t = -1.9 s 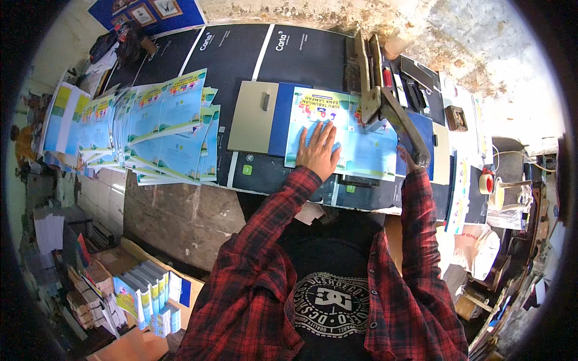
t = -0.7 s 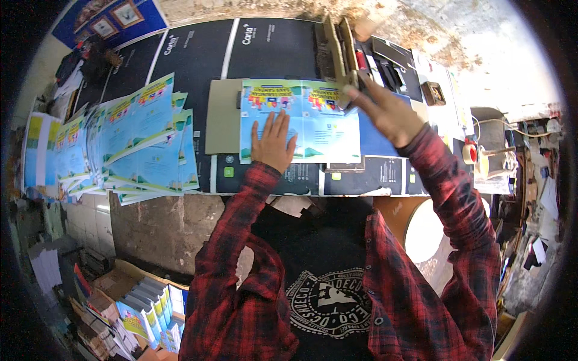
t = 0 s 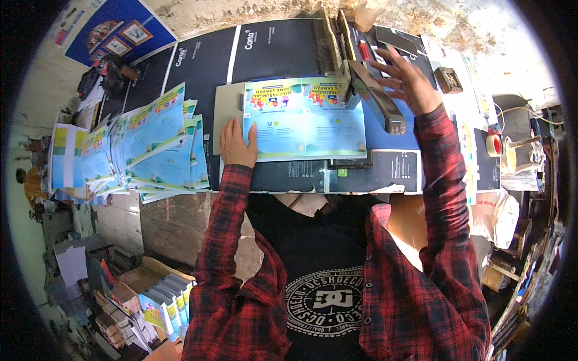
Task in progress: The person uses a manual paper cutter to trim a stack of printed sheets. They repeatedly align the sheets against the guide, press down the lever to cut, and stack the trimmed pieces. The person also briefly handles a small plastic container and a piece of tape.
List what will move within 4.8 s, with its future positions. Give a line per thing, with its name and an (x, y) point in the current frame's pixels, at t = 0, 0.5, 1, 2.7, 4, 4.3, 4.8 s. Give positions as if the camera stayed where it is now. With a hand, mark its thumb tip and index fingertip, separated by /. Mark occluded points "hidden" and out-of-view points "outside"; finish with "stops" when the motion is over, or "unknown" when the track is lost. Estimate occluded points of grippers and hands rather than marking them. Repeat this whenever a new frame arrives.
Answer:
light blue printed booklet: (304, 119) (308, 133) (76, 151) hidden hidden hidden hidden
left hand: (254, 128)/(236, 118) (246, 133)/(251, 135) (107, 142)/(99, 143) (399, 109)/(391, 82) stops
right hand: (395, 51)/(375, 54) (366, 157)/(375, 140) (451, 179)/(456, 173) (397, 174)/(404, 170) (397, 169)/(404, 166) stops

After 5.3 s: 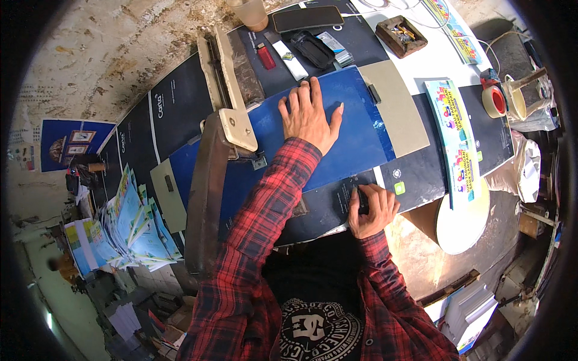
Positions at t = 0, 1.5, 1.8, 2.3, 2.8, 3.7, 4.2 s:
red and blue tape dispenser: (492, 97) (492, 97) (492, 97) (492, 97) (492, 97) (486, 88) (535, 169)
left hand: (338, 107)/(312, 78) (337, 106)/(302, 83) (336, 107)/(301, 82) (338, 107)/(311, 77) (339, 107)/(312, 78) (296, 244)/(291, 248) (289, 62)/(285, 76)
right hand: (356, 193)/(362, 187) (359, 190)/(364, 185) (359, 190)/(363, 186) (359, 189)/(363, 185) (357, 191)/(362, 186) (488, 91)/(498, 92) (536, 185)/(532, 175)

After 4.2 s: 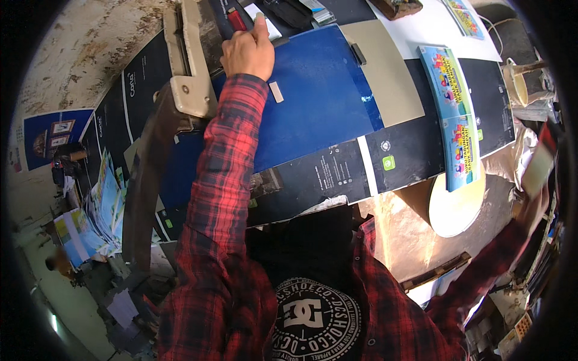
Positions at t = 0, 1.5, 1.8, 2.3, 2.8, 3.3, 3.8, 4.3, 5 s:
red and blue tape dispenser: (539, 162) (334, 261) (319, 268) (291, 269) (306, 276) (414, 256) (498, 101) (492, 108) (492, 108)
piece of clear tape: hidden hidden hidden hidden (255, 251) (230, 258) (252, 265) (329, 228) (300, 225)
left hand: (263, 21)/(261, 38) (261, 223)/(299, 235) (269, 245)/(285, 244) (251, 247)/(257, 243) (239, 244)/(243, 241) (210, 254)/(209, 251) (238, 270)/(230, 269) (300, 217)/(295, 219) (286, 228)/(280, 226)
right hand: (538, 180)/(535, 169) (350, 289)/(334, 267) (335, 296)/(311, 279) (318, 303)/(275, 281) (326, 308)/(287, 284) (423, 281)/(423, 246) (503, 102)/(509, 106) (376, 265)/(350, 156) (264, 29)/(269, 2)

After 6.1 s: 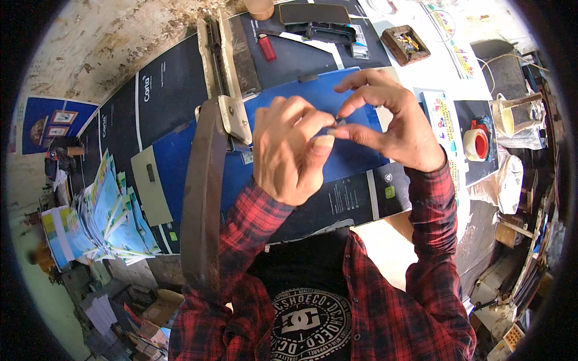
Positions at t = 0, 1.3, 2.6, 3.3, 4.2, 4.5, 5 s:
piece of clear tape: (337, 123) (341, 58) (309, 65) stops
left hand: (338, 137)/(327, 127) (344, 64)/(293, 44) (299, 80)/(290, 78) (301, 81)/(295, 82) (305, 81)/(293, 82) (307, 80)/(295, 82) (303, 77)/(293, 79)
right hand: (342, 135)/(348, 113) (343, 87)/(346, 80) (323, 72)/(322, 57) (320, 77)/(320, 56) (318, 80)/(319, 60) (318, 80)/(319, 59) (317, 77)/(318, 56)

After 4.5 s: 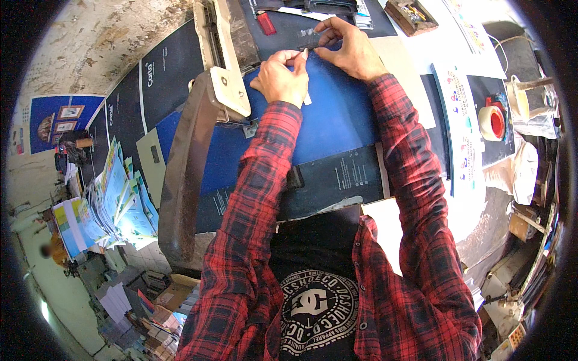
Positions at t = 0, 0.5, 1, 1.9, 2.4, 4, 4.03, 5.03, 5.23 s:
left hand: (308, 52)/(296, 55) (303, 50)/(294, 52) (306, 50)/(296, 53) (308, 54)/(298, 55) (306, 54)/(298, 57) (304, 63)/(298, 59) (304, 62)/(297, 59) (310, 74)/(305, 61) (310, 74)/(304, 61)

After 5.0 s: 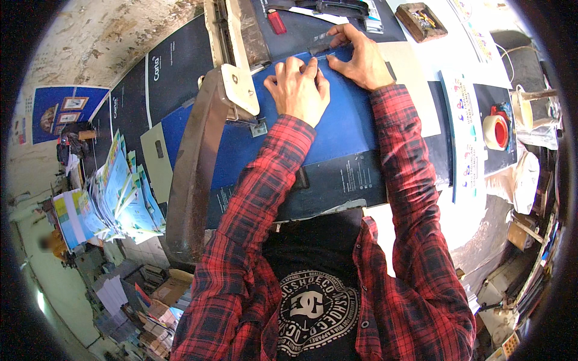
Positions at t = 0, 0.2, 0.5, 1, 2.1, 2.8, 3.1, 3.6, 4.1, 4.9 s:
left hand: (320, 76)/(314, 62) (320, 76)/(314, 62) (321, 76)/(314, 61) (321, 74)/(315, 60) (311, 61)/(293, 34) (314, 58)/(290, 22) (314, 58)/(289, 21) (311, 58)/(283, 21) (312, 57)/(284, 18) (324, 68)/(306, 46)

